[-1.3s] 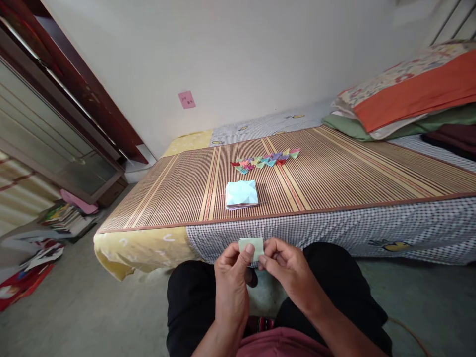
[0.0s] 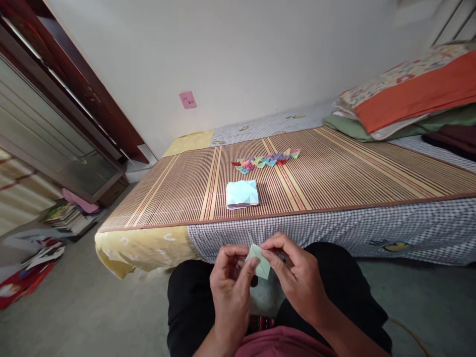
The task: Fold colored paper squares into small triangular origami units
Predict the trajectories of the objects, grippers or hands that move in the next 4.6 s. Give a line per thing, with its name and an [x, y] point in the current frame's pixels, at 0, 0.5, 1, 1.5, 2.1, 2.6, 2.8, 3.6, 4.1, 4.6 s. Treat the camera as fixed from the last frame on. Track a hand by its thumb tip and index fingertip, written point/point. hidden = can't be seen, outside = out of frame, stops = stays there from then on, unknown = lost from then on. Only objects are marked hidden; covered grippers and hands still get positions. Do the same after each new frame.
light green origami paper: [259, 261] [261, 261] [262, 264] [261, 265] [261, 267] [261, 276] [255, 265] [259, 251] [252, 246] [254, 246]
left hand: [257, 255]/[246, 256] [256, 258]/[249, 260] [252, 254]/[248, 261] [254, 254]/[252, 255] [257, 257]/[258, 269] [258, 255]/[255, 268] [245, 248]/[246, 262] [247, 247]/[248, 259] [243, 244]/[241, 252] [241, 245]/[242, 253]
right hand: [266, 249]/[263, 254] [269, 249]/[265, 255] [268, 251]/[266, 257] [268, 253]/[263, 258] [264, 252]/[261, 261] [259, 254]/[255, 260] [255, 258]/[257, 267] [265, 249]/[270, 267] [272, 244]/[267, 248] [268, 244]/[270, 252]

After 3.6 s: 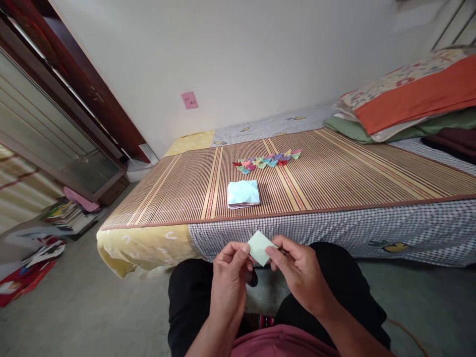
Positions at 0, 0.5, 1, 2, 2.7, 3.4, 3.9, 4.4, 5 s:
light green origami paper: [260, 248] [254, 244] [255, 244] [255, 246] [251, 242] [252, 243] [257, 247] [262, 250] [262, 250]
left hand: [250, 244]/[250, 256] [245, 241]/[243, 250] [243, 242]/[244, 251] [247, 242]/[246, 248] [244, 239]/[240, 245] [244, 238]/[243, 243] [253, 243]/[250, 252] [259, 242]/[253, 247] [255, 244]/[248, 250]
right hand: [267, 246]/[272, 264] [274, 241]/[269, 245] [270, 241]/[272, 249] [268, 244]/[271, 252] [265, 240]/[267, 246] [259, 243]/[262, 248] [262, 241]/[266, 251] stops

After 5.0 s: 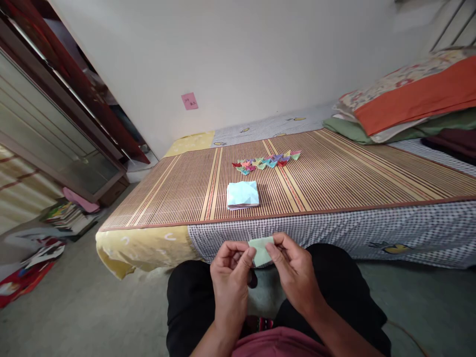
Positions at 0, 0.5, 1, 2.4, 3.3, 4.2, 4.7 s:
left hand: [254, 246]/[247, 251] [251, 245]/[250, 248] [256, 250]/[256, 259] [247, 240]/[246, 249] [254, 250]/[254, 249] [252, 258]/[250, 250] [253, 267]/[252, 249]
right hand: [266, 243]/[267, 254] [265, 246]/[264, 257] [267, 248]/[260, 251] [254, 258]/[263, 266] [257, 248]/[261, 249] [265, 264]/[253, 252] [265, 261]/[255, 246]

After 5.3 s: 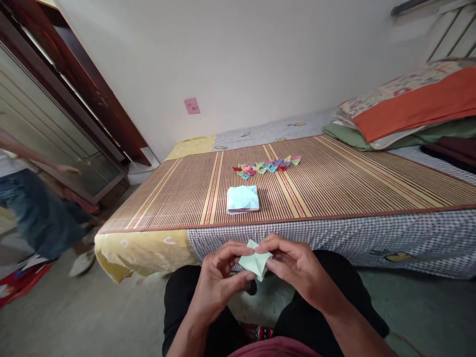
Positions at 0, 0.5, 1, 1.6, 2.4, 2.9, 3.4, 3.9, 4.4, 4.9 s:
light green origami paper: [256, 261] [254, 258] [255, 258] [257, 262] [260, 263] [257, 262] [250, 255] [252, 257] [258, 265] [250, 250]
left hand: [256, 274]/[254, 255] [253, 265]/[253, 252] [253, 255]/[255, 258] [257, 252]/[252, 262] [266, 256]/[255, 255] [254, 251]/[251, 264] [246, 248]/[245, 259] [250, 252]/[245, 262] [253, 253]/[248, 263] [241, 246]/[239, 259]
right hand: [266, 262]/[257, 257] [259, 262]/[250, 263] [256, 251]/[257, 264] [258, 250]/[264, 263] [258, 246]/[260, 257] [258, 243]/[256, 253] [259, 246]/[255, 257] [260, 244]/[259, 256] [256, 243]/[260, 259] [247, 262]/[244, 265]

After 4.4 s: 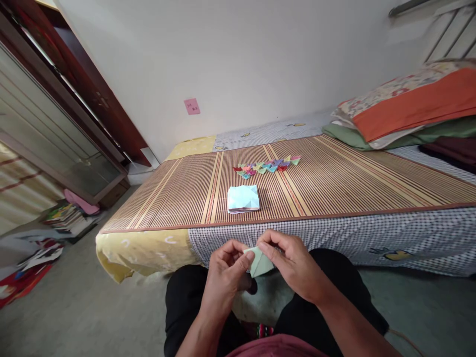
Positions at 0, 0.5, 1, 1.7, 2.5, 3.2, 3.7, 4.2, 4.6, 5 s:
light green origami paper: [260, 262] [251, 247] [252, 247] [261, 256] [252, 240] [259, 244] [258, 246] [256, 250] stops
left hand: [254, 250]/[250, 260] [242, 244]/[240, 257] [243, 246]/[242, 258] [254, 252]/[251, 267] [254, 251]/[254, 267] [254, 246]/[251, 256] [256, 249]/[256, 250] [248, 254]/[254, 253] [253, 255]/[259, 258] [252, 252]/[254, 259]
right hand: [257, 241]/[262, 256] [248, 259]/[245, 262] [251, 260]/[248, 261] [258, 234]/[258, 252] [259, 242]/[266, 258] [260, 247]/[265, 259] [262, 246]/[261, 255] [265, 255]/[256, 255] [265, 256]/[258, 256] [265, 251]/[267, 260]

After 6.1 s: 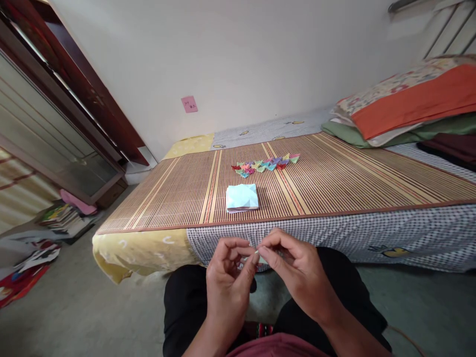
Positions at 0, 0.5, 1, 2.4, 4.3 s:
left hand: [260, 254]/[248, 248] [261, 254]/[267, 267] [255, 246]/[256, 260] [264, 257]/[266, 264] unknown
right hand: [261, 247]/[261, 256] [265, 241]/[266, 254] [269, 238]/[264, 253] [263, 244]/[268, 262] [270, 250]/[251, 245]

